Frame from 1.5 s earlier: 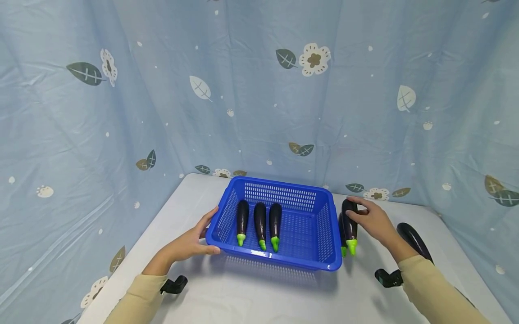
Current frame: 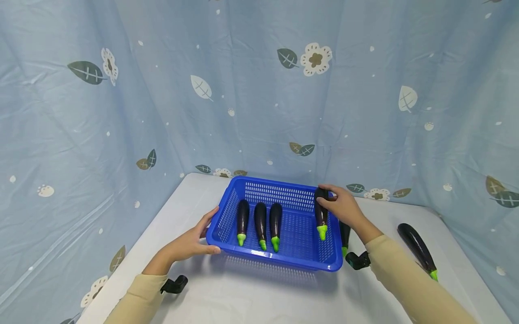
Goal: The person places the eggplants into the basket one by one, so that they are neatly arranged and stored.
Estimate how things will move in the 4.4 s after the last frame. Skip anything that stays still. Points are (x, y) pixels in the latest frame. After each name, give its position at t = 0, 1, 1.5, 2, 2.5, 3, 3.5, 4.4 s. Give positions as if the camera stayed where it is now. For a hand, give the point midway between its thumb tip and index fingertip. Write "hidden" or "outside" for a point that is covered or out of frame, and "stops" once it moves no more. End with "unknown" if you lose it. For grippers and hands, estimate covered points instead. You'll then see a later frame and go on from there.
purple eggplant with green stem: (321, 212) (302, 214) (295, 222) (291, 226) (284, 228) (286, 229) stops
right hand: (319, 193) (298, 196) (290, 204) (286, 210) (284, 213) (286, 213) (289, 210) (299, 203)

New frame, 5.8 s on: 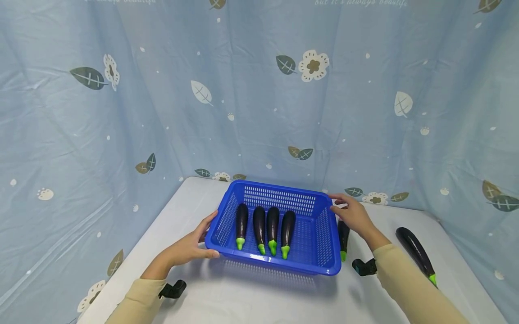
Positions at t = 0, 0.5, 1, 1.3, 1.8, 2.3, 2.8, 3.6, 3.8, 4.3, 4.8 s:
purple eggplant with green stem: (343, 237) (343, 237) (343, 237) (345, 234) (345, 231) (346, 234) (351, 236) (352, 241) (352, 239) (350, 232) (343, 224)
right hand: (331, 203) (341, 213) (349, 219) (346, 222) (344, 224) (346, 225) (353, 227) (353, 228) (351, 225) (349, 217) (345, 212)

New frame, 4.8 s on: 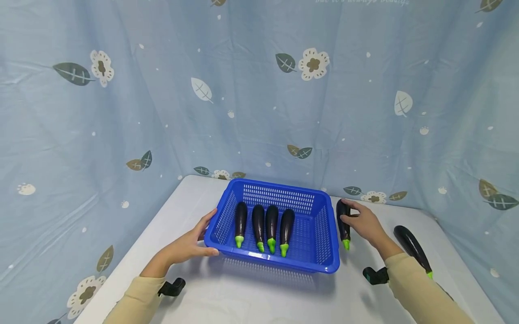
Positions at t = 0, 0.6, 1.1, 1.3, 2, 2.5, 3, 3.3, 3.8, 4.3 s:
purple eggplant with green stem: (343, 223) (340, 214) (328, 212) (319, 212) (304, 218) (301, 224) (296, 228) (291, 231) (296, 232) (297, 231)
right hand: (343, 210) (339, 200) (325, 197) (318, 197) (300, 205) (296, 212) (293, 217) (293, 219) (296, 217) (299, 212)

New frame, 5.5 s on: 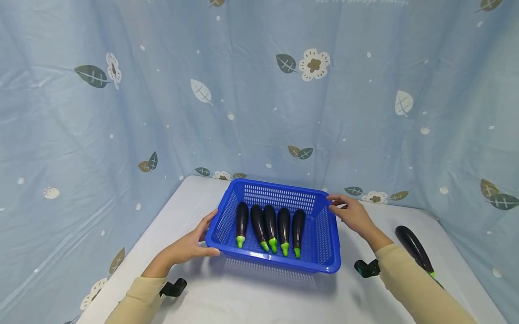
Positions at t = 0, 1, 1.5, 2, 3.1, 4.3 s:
purple eggplant with green stem: (416, 250) (416, 250) (416, 250) (411, 248) (403, 246) (383, 238)
right hand: (330, 204) (371, 227) (390, 233) (413, 239) (405, 243) (386, 234)

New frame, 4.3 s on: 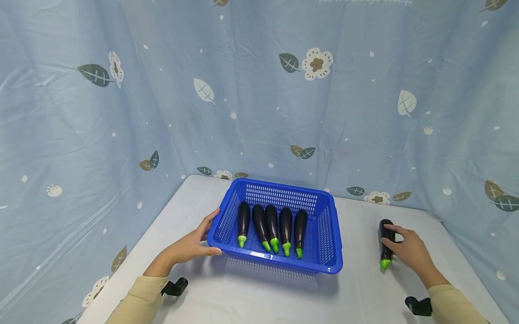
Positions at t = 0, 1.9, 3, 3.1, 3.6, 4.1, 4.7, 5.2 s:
purple eggplant with green stem: (387, 243) (358, 218) (328, 208) (326, 207) (315, 216) (312, 221) (309, 227) (308, 235)
right hand: (388, 235) (357, 210) (328, 197) (325, 197) (312, 204) (307, 209) (304, 218) (305, 220)

